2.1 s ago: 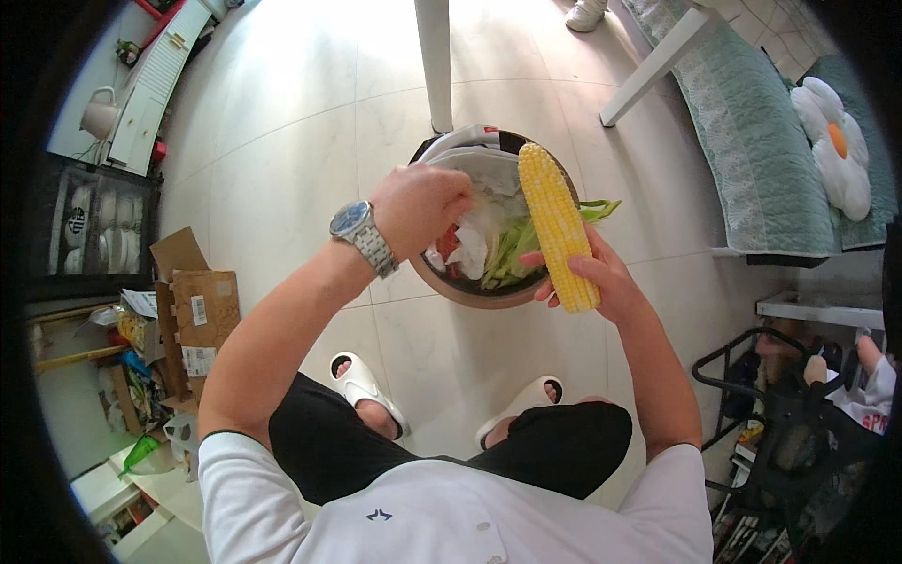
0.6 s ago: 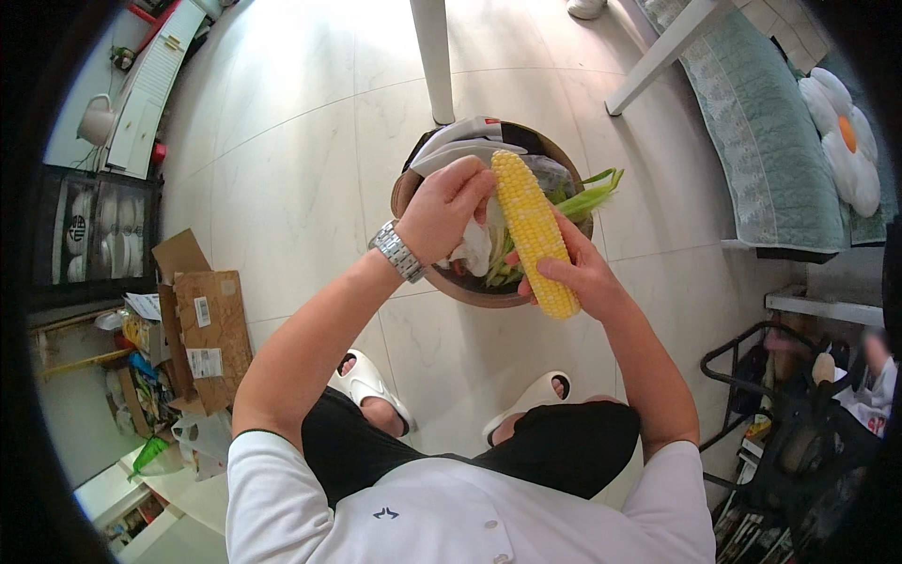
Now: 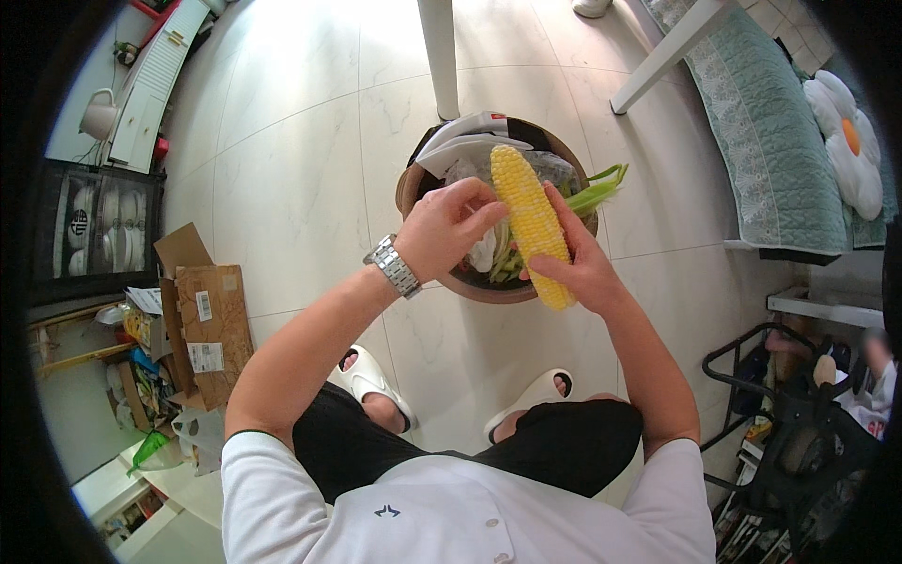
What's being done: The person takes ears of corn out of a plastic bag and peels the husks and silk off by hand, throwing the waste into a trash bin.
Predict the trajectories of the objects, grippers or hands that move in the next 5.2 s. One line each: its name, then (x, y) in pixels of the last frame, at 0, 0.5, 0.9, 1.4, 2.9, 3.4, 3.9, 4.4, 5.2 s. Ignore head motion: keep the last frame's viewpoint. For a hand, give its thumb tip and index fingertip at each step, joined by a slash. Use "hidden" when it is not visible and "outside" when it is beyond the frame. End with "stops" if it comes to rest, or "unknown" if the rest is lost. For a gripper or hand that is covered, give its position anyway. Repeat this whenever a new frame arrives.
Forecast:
peeled yellow ear of corn: (533, 226) (538, 220) (525, 218) (462, 227) (451, 233) (447, 233) (437, 230) stops
left hand: (499, 210)/(492, 209) (468, 237)/(466, 219) (492, 222)/(481, 194) (471, 209)/(472, 207) (467, 219)/(465, 205) (448, 205)/(464, 209) (429, 195)/(457, 209) (435, 194)/(458, 196) (445, 196)/(456, 187)
right hand: (532, 260)/(546, 186) (532, 252)/(564, 183) (518, 257)/(562, 182) (527, 217)/(531, 192) (492, 200)/(496, 197) (503, 199)/(496, 187) (499, 215)/(497, 213) (470, 238)/(458, 234) (506, 231)/(497, 209)

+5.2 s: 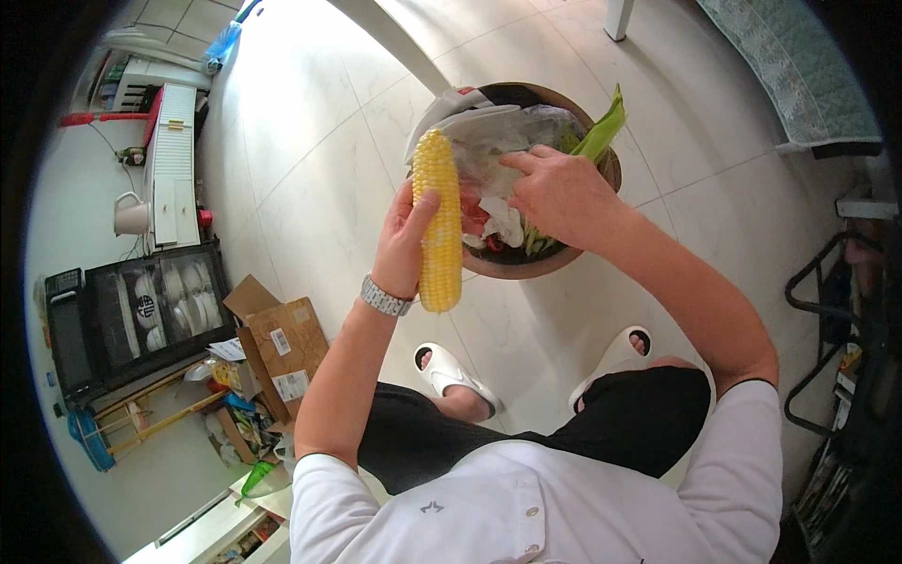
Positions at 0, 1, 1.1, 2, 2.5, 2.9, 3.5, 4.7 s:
peeled yellow ear of corn: (438, 221) (451, 227) (451, 227) (453, 227) (458, 234) (482, 208) (527, 205) (548, 200)
left hand: (435, 189)/(452, 175) (458, 207)/(455, 180) (455, 207)/(456, 182) (460, 209)/(458, 180) (462, 216)/(466, 177) (473, 194)/(456, 157) (457, 178)/(462, 202) (486, 207)/(488, 166)
right hand: (523, 201)/(508, 181) (514, 168)/(520, 169) (525, 176)/(529, 176) (532, 192)/(530, 188) (490, 171)/(486, 171) (476, 255)/(476, 187) (526, 248)/(523, 189) (561, 235)/(531, 197)

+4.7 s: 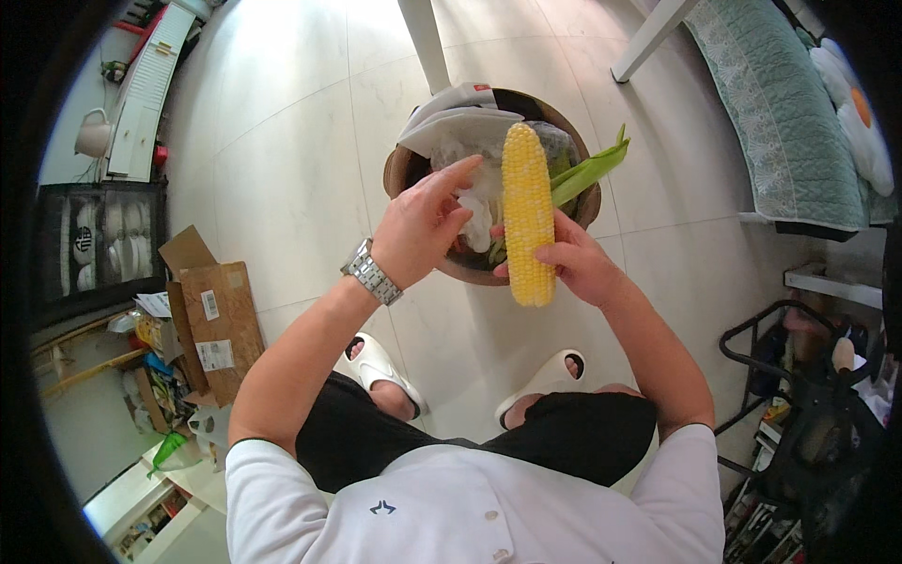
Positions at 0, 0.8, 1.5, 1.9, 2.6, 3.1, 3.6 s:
peeled yellow ear of corn: (528, 214) (518, 206) (509, 220) (556, 200) (581, 190) (584, 186) (330, 225)
left hand: (466, 207)/(478, 168) (494, 193)/(487, 165) (456, 167)/(452, 175) (467, 198)/(453, 201) (468, 216)/(482, 187) (503, 234)/(497, 160) (333, 231)/(356, 202)
right hand: (536, 251)/(510, 208) (505, 238)/(511, 199) (511, 267)/(521, 212) (568, 211)/(526, 188) (598, 197)/(547, 163) (592, 198)/(562, 156) (534, 293)/(528, 244)

